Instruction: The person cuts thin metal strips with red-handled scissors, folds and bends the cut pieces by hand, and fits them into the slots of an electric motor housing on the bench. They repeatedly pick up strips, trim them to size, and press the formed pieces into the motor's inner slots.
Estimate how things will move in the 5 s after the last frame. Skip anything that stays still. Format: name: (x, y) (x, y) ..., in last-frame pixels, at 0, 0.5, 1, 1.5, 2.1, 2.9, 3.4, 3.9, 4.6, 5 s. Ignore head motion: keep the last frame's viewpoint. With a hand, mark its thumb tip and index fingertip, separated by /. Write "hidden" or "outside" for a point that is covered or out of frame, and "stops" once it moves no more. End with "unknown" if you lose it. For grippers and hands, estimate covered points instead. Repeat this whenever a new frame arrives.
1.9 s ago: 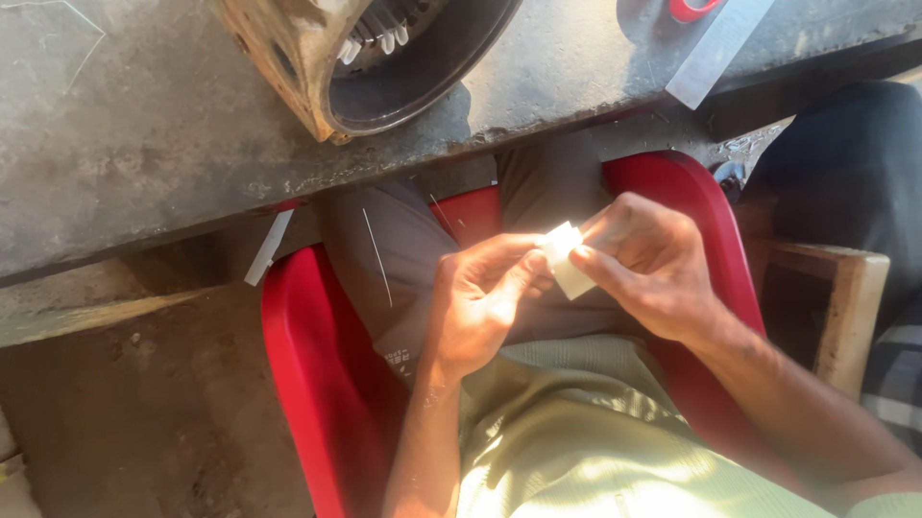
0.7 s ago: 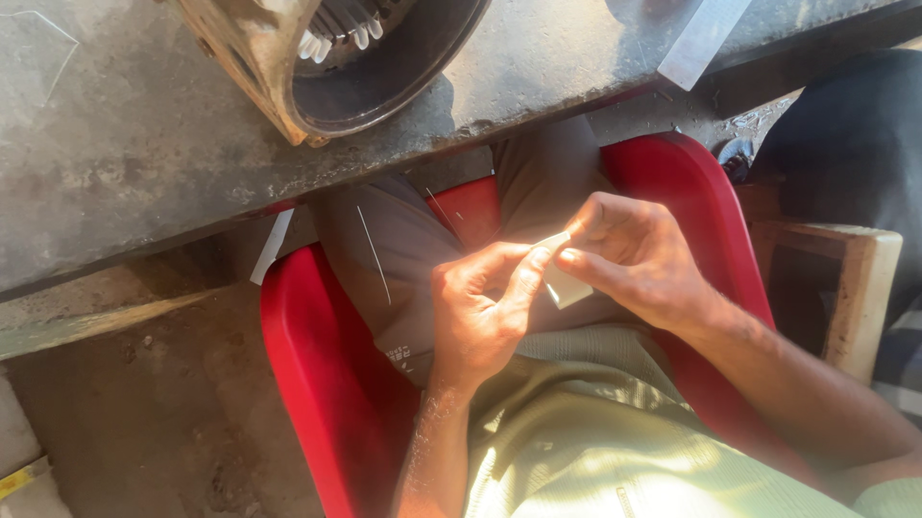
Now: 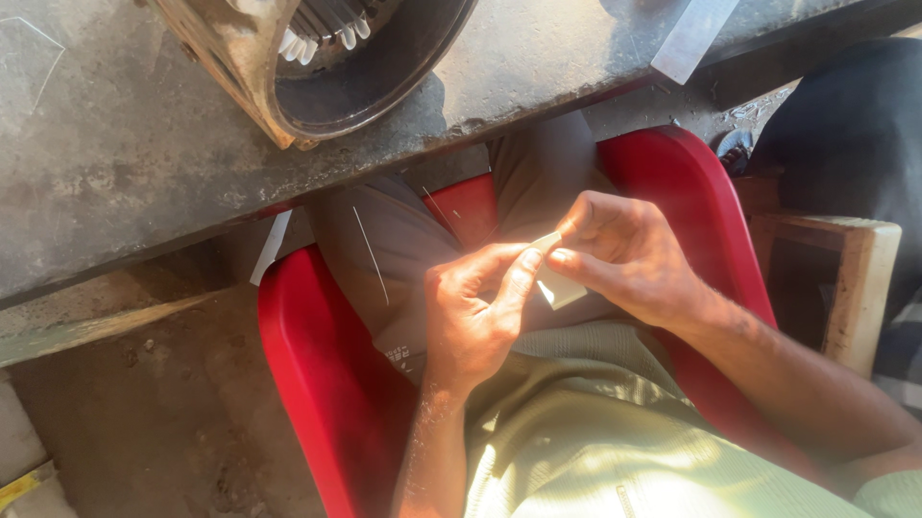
short white strip: (558, 276) (557, 277) (553, 267) (522, 282) (521, 249) (493, 259) (488, 267) (478, 261) (518, 174) (497, 172)
red-handled scissors: outside outside outside outside outside outside outside (743, 133) (616, 305) (608, 314)
left hand: (537, 254)/(544, 236) (536, 255)/(542, 240) (526, 255)/(540, 245) (501, 252)/(479, 245) (531, 297)/(516, 240) (513, 313)/(400, 224) (506, 317)/(447, 250) (514, 319)/(467, 239) (559, 276)/(504, 155) (557, 276)/(471, 161)
right hand: (559, 261)/(562, 254) (557, 261)/(561, 256) (559, 257)/(566, 252) (580, 258)/(537, 237) (557, 255)/(553, 259) outside outside (771, 135)/(757, 68) (652, 369)/(606, 290) (634, 387)/(605, 302)

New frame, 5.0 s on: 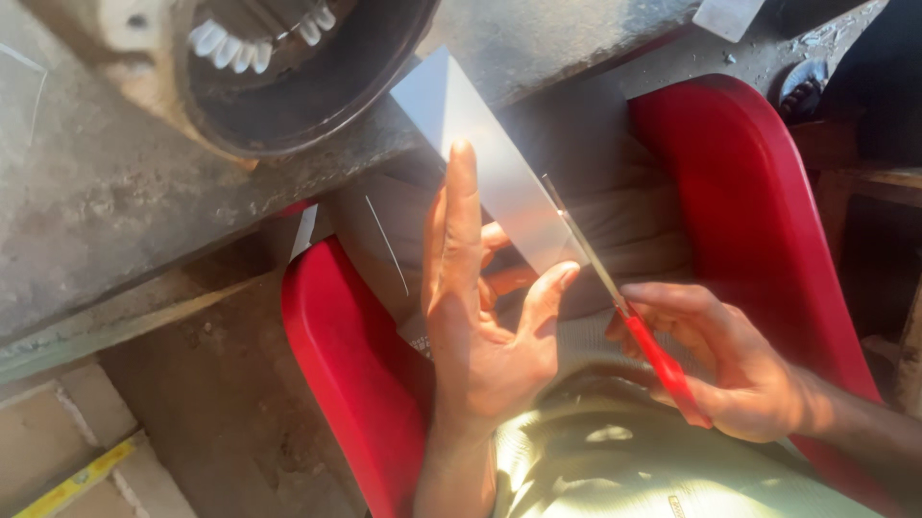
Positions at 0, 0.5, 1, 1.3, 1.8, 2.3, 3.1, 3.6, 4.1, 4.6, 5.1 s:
short white strip: (491, 167) (468, 186) (450, 199) (451, 200) (450, 205) (443, 207) (440, 230) (436, 228) (426, 236) (410, 260) (406, 263)
red-handled scissors: (630, 312) (617, 326) (608, 330) (607, 330) (607, 328) (605, 326) (600, 333) (583, 335) (563, 329) (550, 339) (548, 340)
left hand: (566, 277)/(461, 157) (568, 286)/(431, 169) (562, 289)/(408, 191) (556, 290)/(412, 191) (560, 293)/(405, 193) (546, 301)/(401, 195) (552, 313)/(398, 221) (533, 310)/(390, 216) (527, 315)/(388, 232) (513, 323)/(369, 256) (510, 325)/(367, 259)
right hand: (664, 384)/(631, 292) (661, 387)/(618, 309) (644, 388)/(607, 312) (651, 386)/(605, 311) (651, 393)/(604, 307) (645, 386)/(603, 304) (639, 379)/(602, 311) (621, 389)/(583, 313) (616, 389)/(559, 305) (604, 394)/(552, 312) (595, 392)/(552, 313)

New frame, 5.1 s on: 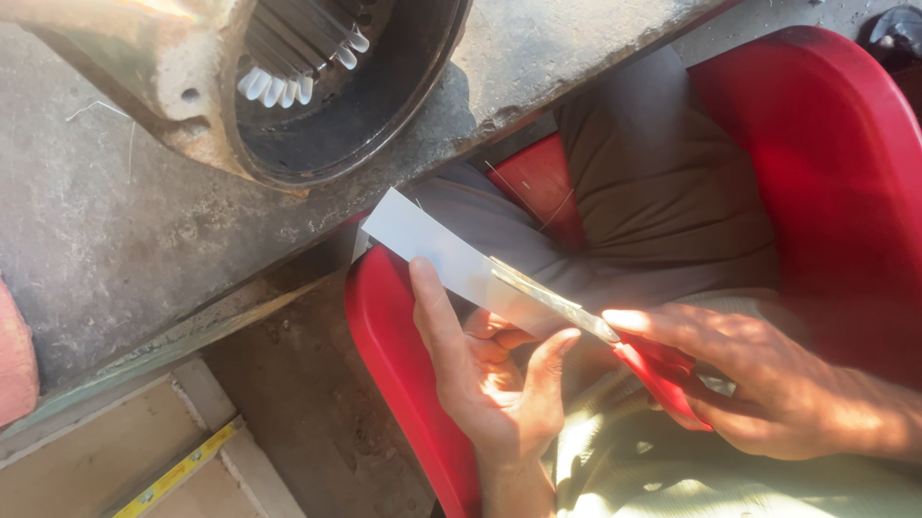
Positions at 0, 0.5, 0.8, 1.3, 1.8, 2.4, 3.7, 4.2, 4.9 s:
short white strip: (461, 268) (469, 269) (471, 268) (493, 280) (493, 281) (495, 283) (486, 272) (502, 270) (513, 290)
red-handled scissors: (617, 342) (618, 339) (620, 336) (612, 334) (611, 331) (613, 329) (622, 329) (619, 325) (597, 307)
left hand: (573, 327)/(423, 266) (555, 323)/(425, 265) (553, 317)/(433, 264) (573, 328)/(452, 270) (573, 331)/(448, 272) (574, 330)/(450, 271) (558, 320)/(437, 253) (573, 324)/(452, 248) (558, 321)/(475, 265)
right hand: (672, 393)/(619, 312) (674, 388)/(621, 308) (677, 389)/(613, 308) (671, 392)/(607, 306) (685, 380)/(640, 314) (672, 371)/(666, 327) (685, 405)/(630, 321) (664, 393)/(618, 315) (664, 362)/(607, 288)

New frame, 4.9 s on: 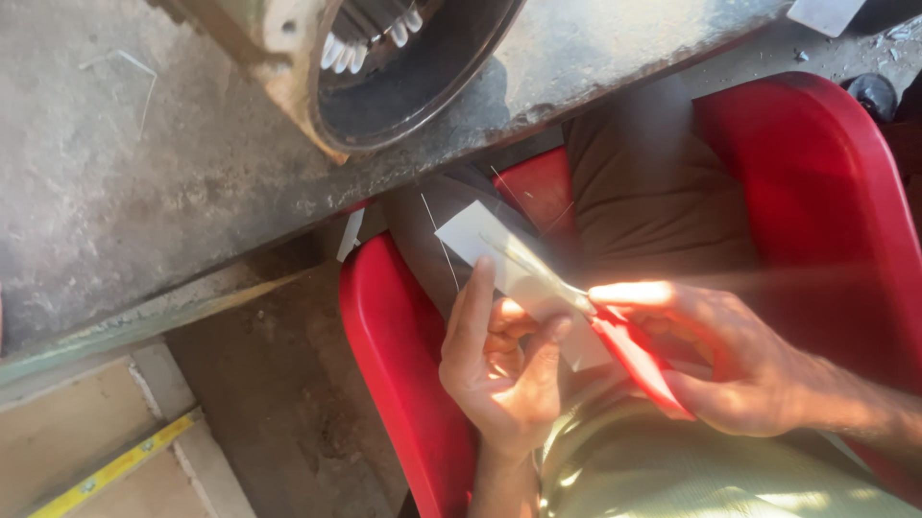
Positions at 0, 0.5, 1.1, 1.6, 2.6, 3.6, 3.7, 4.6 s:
short white strip: (521, 285) (516, 294) (514, 294) (529, 281) (544, 282) (547, 291) (546, 292) (564, 289)
red-handled scissors: (594, 314) (587, 315) (580, 317) (606, 315) (607, 299) (607, 305) (609, 308) (613, 287)
left hand: (560, 320)/(487, 257) (553, 327)/(474, 268) (550, 329)/(469, 267) (556, 298)/(470, 233) (568, 297)/(496, 230) (573, 309)/(501, 239) (577, 308)/(497, 240) (587, 311)/(517, 236)
right hand: (654, 371)/(605, 296) (663, 369)/(598, 294) (652, 377)/(581, 301) (685, 384)/(608, 312) (691, 359)/(662, 281) (658, 380)/(613, 294) (671, 388)/(619, 298) (687, 357)/(632, 279)

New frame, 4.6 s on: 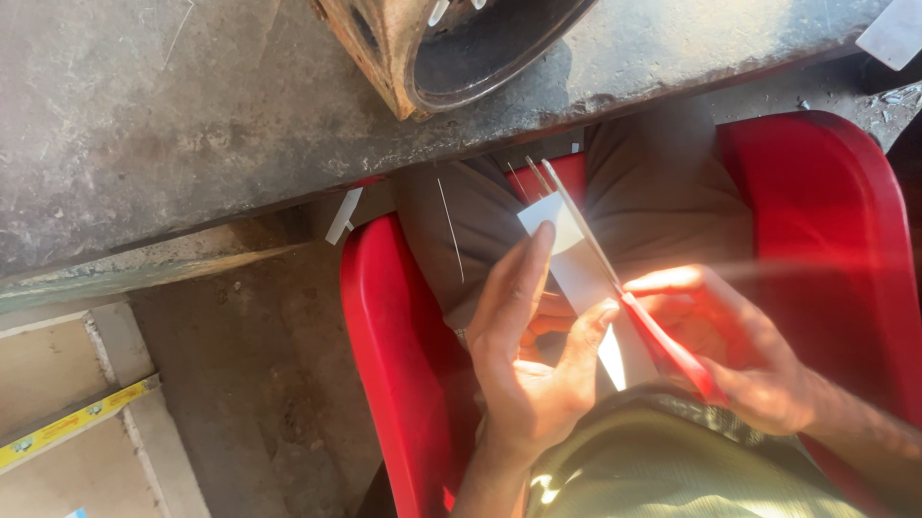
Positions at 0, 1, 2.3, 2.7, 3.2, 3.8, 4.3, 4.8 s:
short white strip: (588, 288) (589, 288) (601, 289) (614, 280) (612, 291) (610, 288) (615, 296) (625, 297)
red-handled scissors: (624, 295) (625, 294) (636, 287) (648, 268) (633, 267) (631, 269) (652, 285) (635, 260)
left hand: (606, 313)/(549, 228) (607, 307)/(546, 227) (619, 309)/(557, 227) (631, 288)/(582, 216) (611, 277)/(561, 193) (607, 278)/(555, 199) (611, 278)/(556, 195) (616, 283)/(565, 201)
right hand: (692, 371)/(642, 290) (698, 360)/(648, 282) (704, 369)/(651, 286) (725, 338)/(689, 250) (696, 333)/(664, 260) (693, 330)/(660, 262) (705, 347)/(658, 275) (696, 328)/(654, 253)

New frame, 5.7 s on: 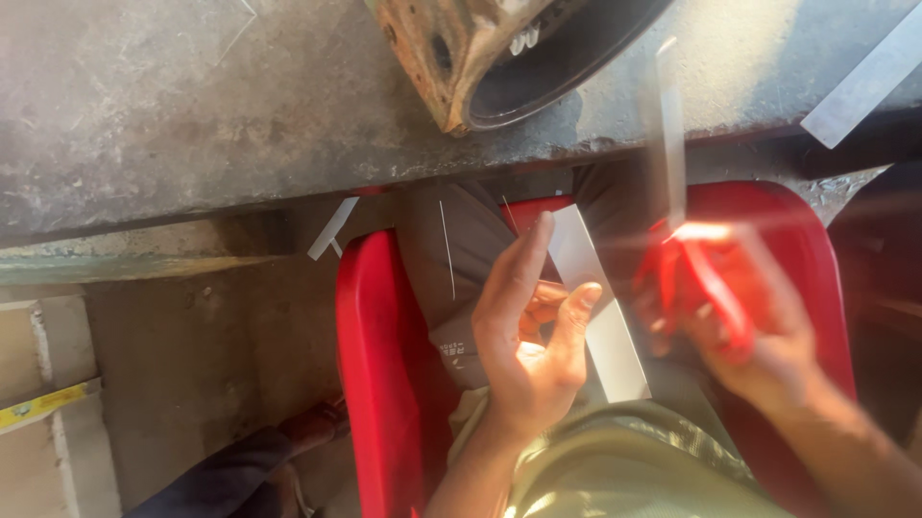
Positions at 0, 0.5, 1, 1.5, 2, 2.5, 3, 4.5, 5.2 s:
short white strip: (598, 304) (569, 309) (600, 330) (612, 343) (617, 375) (608, 368) (612, 372) (600, 372) (605, 364)
red-handled scissors: (674, 237) outside (887, 72) (887, 72) (887, 72) (887, 72) (887, 72) hidden hidden
left hand: (591, 289)/(547, 216) (564, 296)/(504, 212) (577, 302)/(556, 229) (584, 303)/(592, 276) (607, 314)/(603, 294) (604, 321)/(605, 296) (599, 312)/(601, 301) (600, 313)/(591, 300) (601, 319)/(591, 306)
right hand: (709, 312)/(684, 243) (872, 48)/outside (611, 263)/(600, 235) (627, 297)/(622, 286) (626, 326)/(627, 300) (626, 305)/(632, 297) (631, 296)/(634, 290) (619, 298)/(627, 293) (632, 288)/(637, 289)

